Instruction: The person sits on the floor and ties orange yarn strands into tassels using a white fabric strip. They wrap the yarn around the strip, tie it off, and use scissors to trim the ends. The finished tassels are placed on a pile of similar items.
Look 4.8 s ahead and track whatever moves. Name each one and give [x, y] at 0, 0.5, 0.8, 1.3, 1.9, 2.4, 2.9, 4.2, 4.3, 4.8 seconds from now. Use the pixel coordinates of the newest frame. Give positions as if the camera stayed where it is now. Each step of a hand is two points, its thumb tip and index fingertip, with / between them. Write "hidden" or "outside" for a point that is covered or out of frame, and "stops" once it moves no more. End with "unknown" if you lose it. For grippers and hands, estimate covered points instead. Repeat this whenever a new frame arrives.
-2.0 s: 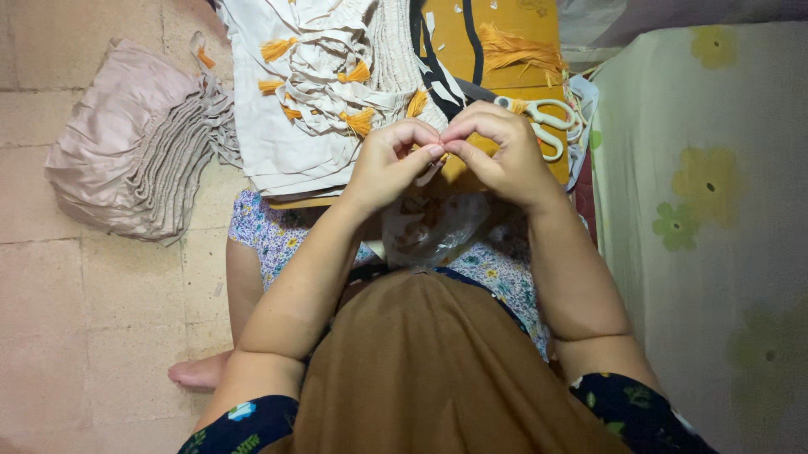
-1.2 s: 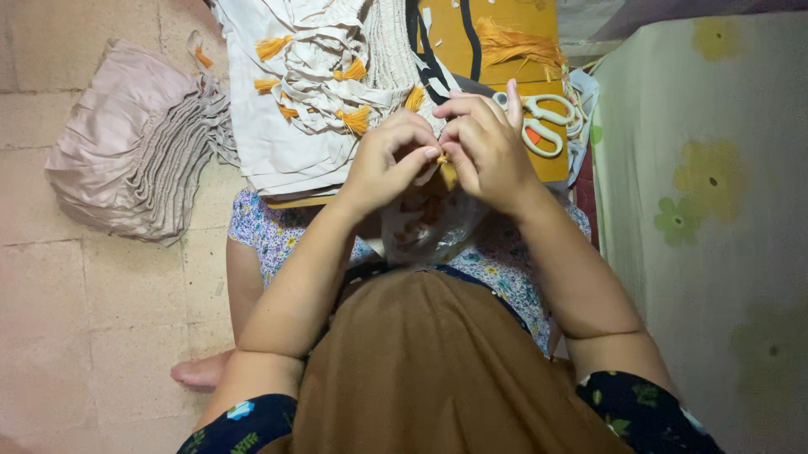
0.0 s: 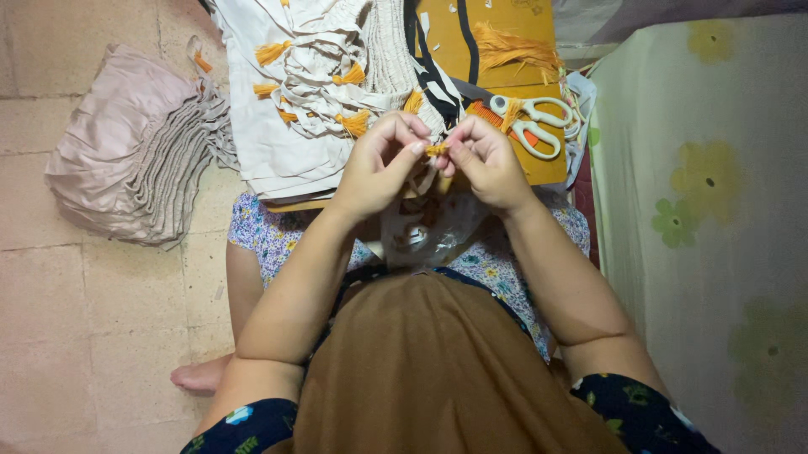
orange yarn tassel: [437, 150] [431, 149] [426, 153] [424, 143] [420, 161] [422, 156] [429, 156] [414, 167] [420, 158] [411, 152]
white fabric drawstring: [425, 177] [430, 172] [423, 176] [428, 157] [412, 175] [423, 175] [422, 178] [429, 184] [423, 181] [419, 178]
left hand: [423, 143]/[418, 153] [416, 131]/[417, 143] [421, 140]/[425, 142] [420, 146]/[422, 144] [418, 144]/[415, 145] [416, 144]/[419, 145] [423, 151]/[418, 156] [404, 131]/[401, 137] stops
right hand: [449, 140]/[446, 145] [446, 137]/[448, 147] [428, 157]/[435, 158] [435, 129]/[429, 125] [422, 144]/[427, 145] [427, 146]/[429, 148] [432, 143]/[439, 147] [417, 143]/[422, 144] [428, 138]/[432, 142] [419, 154]/[422, 161]

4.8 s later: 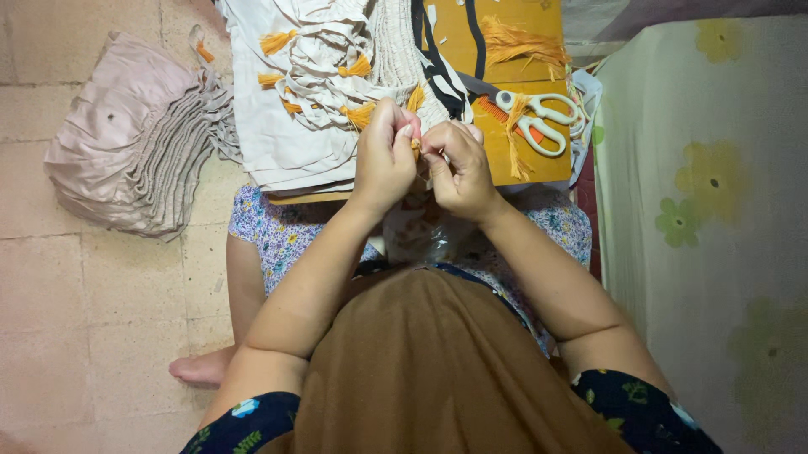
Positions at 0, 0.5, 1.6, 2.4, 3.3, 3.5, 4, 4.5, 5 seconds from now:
orange yarn tassel: [415, 148] [435, 142] [457, 119] [437, 138] [438, 145] [437, 145] [436, 142] [436, 145] [441, 129]
white fabric drawstring: [423, 174] [439, 174] [419, 141] [403, 144] [411, 146] [408, 147] [409, 144] [416, 144] [426, 131]
left hand: [407, 123]/[407, 136] [437, 154]/[436, 130] [430, 140]/[432, 132] [419, 143]/[420, 138] [421, 151]/[424, 150] [423, 145]/[421, 148] [423, 147]/[428, 142] [419, 149]/[425, 153] [430, 140]/[423, 127]
right hand: [423, 150]/[426, 157] [454, 115]/[449, 115] [465, 112]/[461, 111] [448, 124]/[434, 117] [443, 141]/[434, 137] [408, 188]/[422, 119] [441, 143]/[436, 138] [435, 146]/[430, 142] [438, 129]/[437, 121]

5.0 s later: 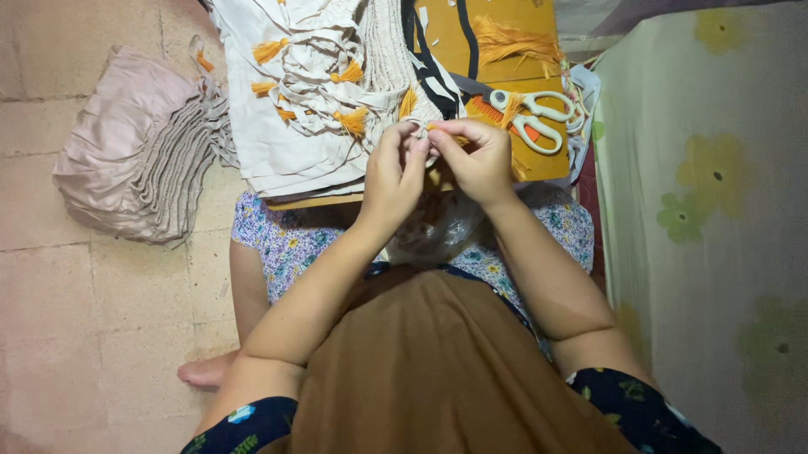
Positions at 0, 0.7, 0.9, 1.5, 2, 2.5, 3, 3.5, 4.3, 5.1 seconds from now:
orange yarn tassel: [436, 131] [409, 144] [409, 143] [404, 151] [406, 149] [408, 140] [401, 142] [399, 143] [413, 146] [423, 150]
white fabric drawstring: [420, 134] [393, 122] [390, 120] [391, 121] [396, 116] [402, 113] [388, 110] [394, 104] [421, 150] [415, 170]
orange plastic comb: [505, 119] [505, 119] [505, 119] [495, 118] [457, 127] [404, 158] [397, 157] [409, 172] [480, 119] [480, 119]
small bunch of loose orange yarn strands: [510, 116] [512, 107] [483, 119] [481, 132] hidden hidden hidden hidden hidden hidden
left hand: [425, 143]/[418, 129] [391, 119]/[402, 124] [391, 118]/[401, 123] [398, 126]/[409, 128] [401, 122]/[418, 124] [405, 120]/[423, 129] [392, 118]/[409, 130] [402, 120]/[422, 131] [410, 136]/[410, 167] [414, 146]/[419, 165]
right hand: [433, 131]/[431, 123] [490, 139]/[504, 131] [480, 146]/[486, 137] [496, 139]/[510, 127] [473, 133]/[471, 125] [441, 143]/[422, 130] [433, 149]/[427, 139] [433, 157]/[433, 164] [423, 131]/[416, 128] [419, 150]/[418, 139]

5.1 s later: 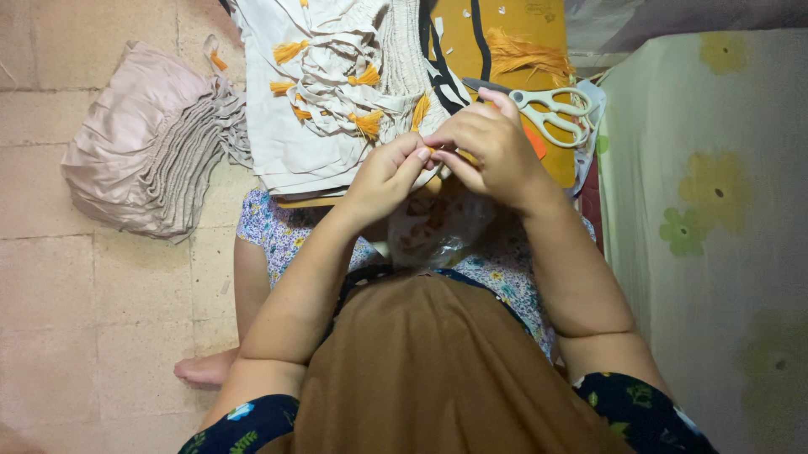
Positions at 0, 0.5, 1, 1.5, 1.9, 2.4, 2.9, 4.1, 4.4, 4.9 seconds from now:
orange yarn tassel: [437, 153] [436, 154] [412, 129] [413, 125] [415, 125] [421, 137] [443, 153] [425, 137] [415, 131] [417, 132]
white fabric drawstring: [428, 172] [429, 172] [422, 151] [428, 151] [432, 151] [435, 157] [450, 161] [424, 168] [420, 158] [428, 166]
left hand: [428, 148]/[432, 167] [427, 154]/[424, 167] [406, 129]/[414, 138] [408, 124]/[414, 133] [408, 125]/[415, 136] [414, 126]/[421, 134] [439, 154]/[436, 166] [416, 136]/[426, 146] [409, 129]/[412, 140] [418, 128]/[425, 140]
right hand: [433, 152]/[432, 142] [437, 157]/[437, 146] [477, 147]/[478, 147] [481, 172]/[470, 163] [464, 191]/[469, 192] [472, 150]/[482, 151] [447, 126]/[459, 132] [425, 151]/[439, 142] [422, 155]/[422, 151] [437, 135]/[438, 139]

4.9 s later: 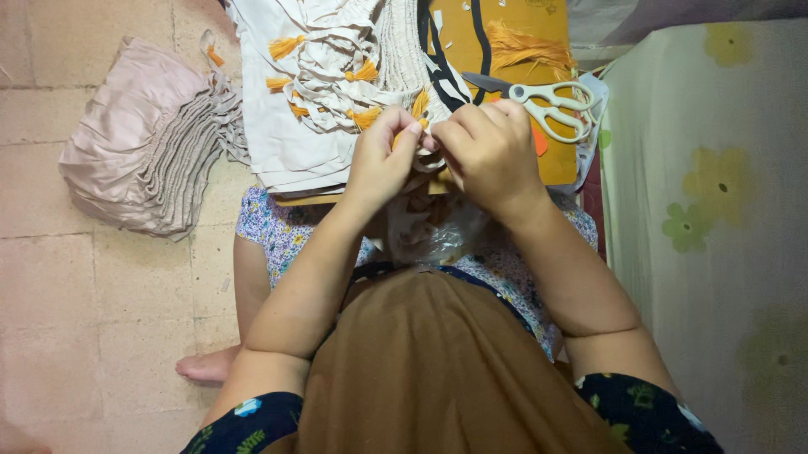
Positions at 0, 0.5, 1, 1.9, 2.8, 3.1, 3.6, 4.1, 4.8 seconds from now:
orange yarn tassel: [417, 127] [436, 157] [417, 134] [437, 152] [415, 139] [410, 136] [432, 145] [419, 149] [421, 146]
left hand: [418, 123]/[425, 135] [429, 156]/[423, 167] [421, 130]/[422, 140] [430, 150]/[430, 160] [419, 132]/[428, 137] [414, 129]/[423, 134] [428, 150]/[434, 158] [421, 148]/[420, 156] [417, 147]/[409, 150]
right hand: [437, 130]/[437, 134] [441, 136]/[438, 141] [445, 122]/[438, 111] [438, 135]/[445, 137] [430, 137]/[429, 127] [424, 147]/[437, 136] [439, 131]/[433, 130] [438, 139]/[435, 139] [423, 145]/[427, 139]

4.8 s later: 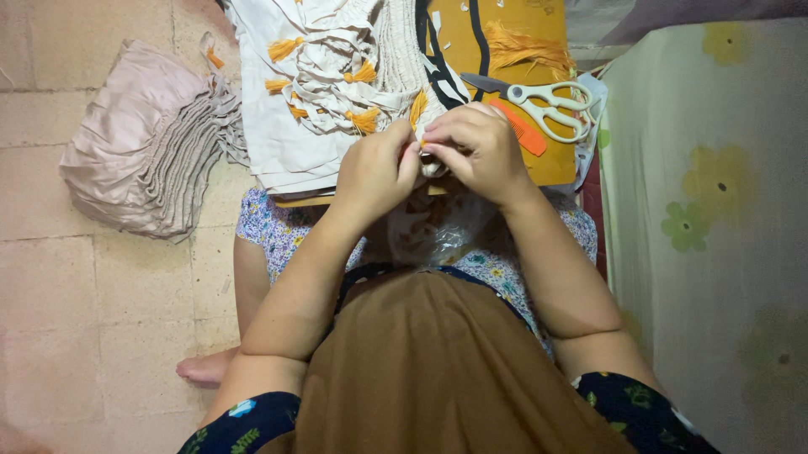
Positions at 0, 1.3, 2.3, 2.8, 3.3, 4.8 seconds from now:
orange yarn tassel: [420, 146] [428, 144] [413, 139] [410, 138] [439, 149] [448, 163]
white fabric drawstring: [432, 166] [435, 169] [423, 169] [425, 161] [447, 170] [443, 180]
left hand: [417, 147]/[409, 151] [420, 146]/[426, 152] [417, 137]/[424, 143] [415, 136]/[416, 141] [420, 150]/[439, 143] [432, 175]/[442, 170]
right hand: [423, 145]/[426, 139] [430, 147]/[428, 136] [424, 149]/[431, 138] [431, 148]/[432, 150] [427, 155]/[428, 159] [443, 154]/[442, 158]

